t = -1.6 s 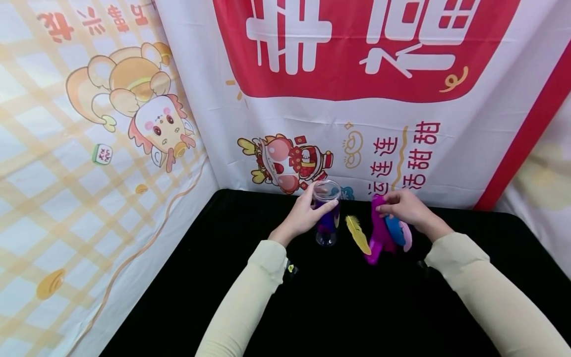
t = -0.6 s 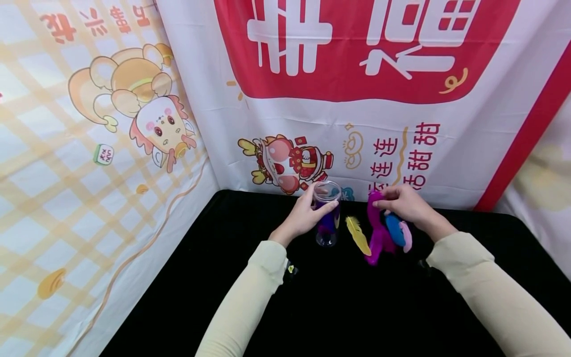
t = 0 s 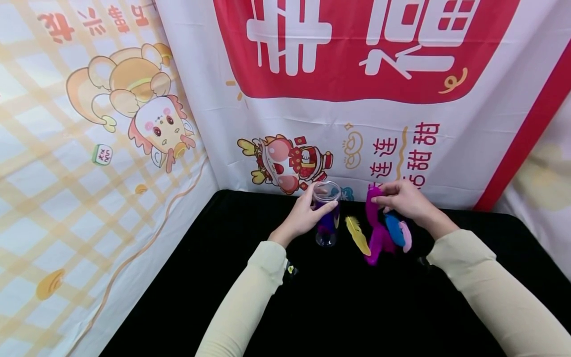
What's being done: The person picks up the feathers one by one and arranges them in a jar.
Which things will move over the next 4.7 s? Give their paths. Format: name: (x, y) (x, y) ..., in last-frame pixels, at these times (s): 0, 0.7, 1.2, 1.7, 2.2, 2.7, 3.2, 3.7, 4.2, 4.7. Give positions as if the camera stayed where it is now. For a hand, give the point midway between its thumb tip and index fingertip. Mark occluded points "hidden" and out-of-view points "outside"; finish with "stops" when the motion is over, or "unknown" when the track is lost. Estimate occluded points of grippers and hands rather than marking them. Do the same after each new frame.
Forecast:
magenta feather: (373, 205) (370, 199) (363, 192) (359, 189) (358, 184) (353, 176) (346, 172) (338, 169) (334, 177) (334, 182)
right hand: (367, 200) (366, 193) (361, 184) (356, 180) (356, 175) (351, 169) (344, 163) (338, 162) (332, 169) (331, 174)

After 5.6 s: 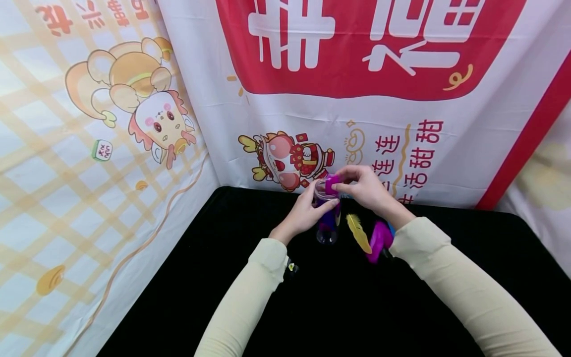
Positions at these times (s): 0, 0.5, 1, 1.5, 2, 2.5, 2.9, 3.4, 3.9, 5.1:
magenta feather: (331, 191) (326, 218) stops
right hand: (328, 183) (329, 184) (336, 182) (345, 186) (351, 191) (356, 197) (359, 202) (358, 208) (356, 213) (352, 224)

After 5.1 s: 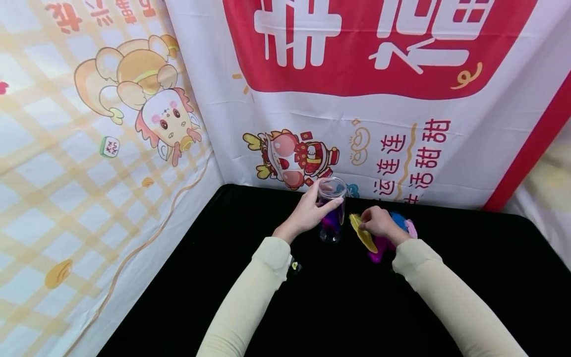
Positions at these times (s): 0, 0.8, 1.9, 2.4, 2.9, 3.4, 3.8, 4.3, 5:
yellow feather: (363, 233) (362, 233) (362, 231) (361, 222) (361, 216) (362, 212) (361, 210) (361, 207) (360, 202)
right hand: (356, 223) (354, 226) (355, 222) (356, 214) (357, 207) (357, 203) (357, 201) (358, 199) (356, 195)

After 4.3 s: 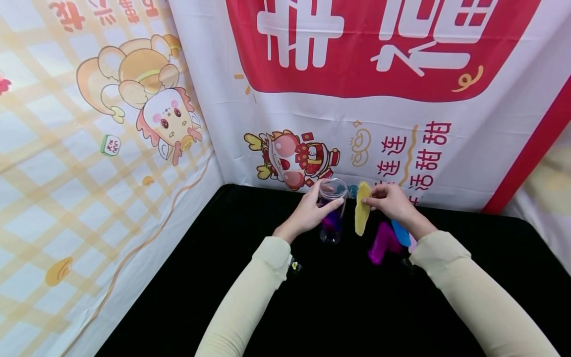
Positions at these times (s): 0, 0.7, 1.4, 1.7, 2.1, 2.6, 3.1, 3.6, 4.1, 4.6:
yellow feather: (362, 208) (361, 204) (360, 200) (358, 197) (356, 194) (353, 187) (354, 180) (353, 174) (354, 166) (348, 164)
right hand: (358, 200) (357, 196) (357, 191) (355, 189) (352, 185) (348, 178) (348, 172) (348, 165) (348, 157) (344, 155)

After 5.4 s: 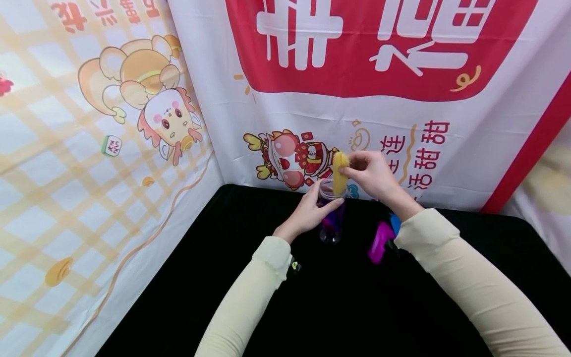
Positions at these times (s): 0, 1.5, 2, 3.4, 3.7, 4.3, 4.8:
yellow feather: (340, 176) (336, 195) (327, 207) stops
right hand: (334, 168) (333, 179) (333, 181) (355, 194) (359, 205) (368, 216) (379, 222)

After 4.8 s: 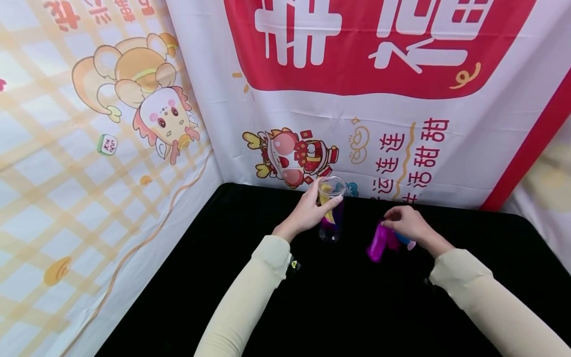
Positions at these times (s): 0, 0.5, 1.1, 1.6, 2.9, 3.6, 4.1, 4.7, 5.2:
magenta feather: (378, 243) (378, 242) (378, 246) (378, 248) (373, 250) (372, 236) (369, 227) (365, 217) (364, 210)
right hand: (378, 220) (380, 225) (377, 227) (378, 230) (364, 238) (364, 221) (362, 212) (359, 201) (357, 192)

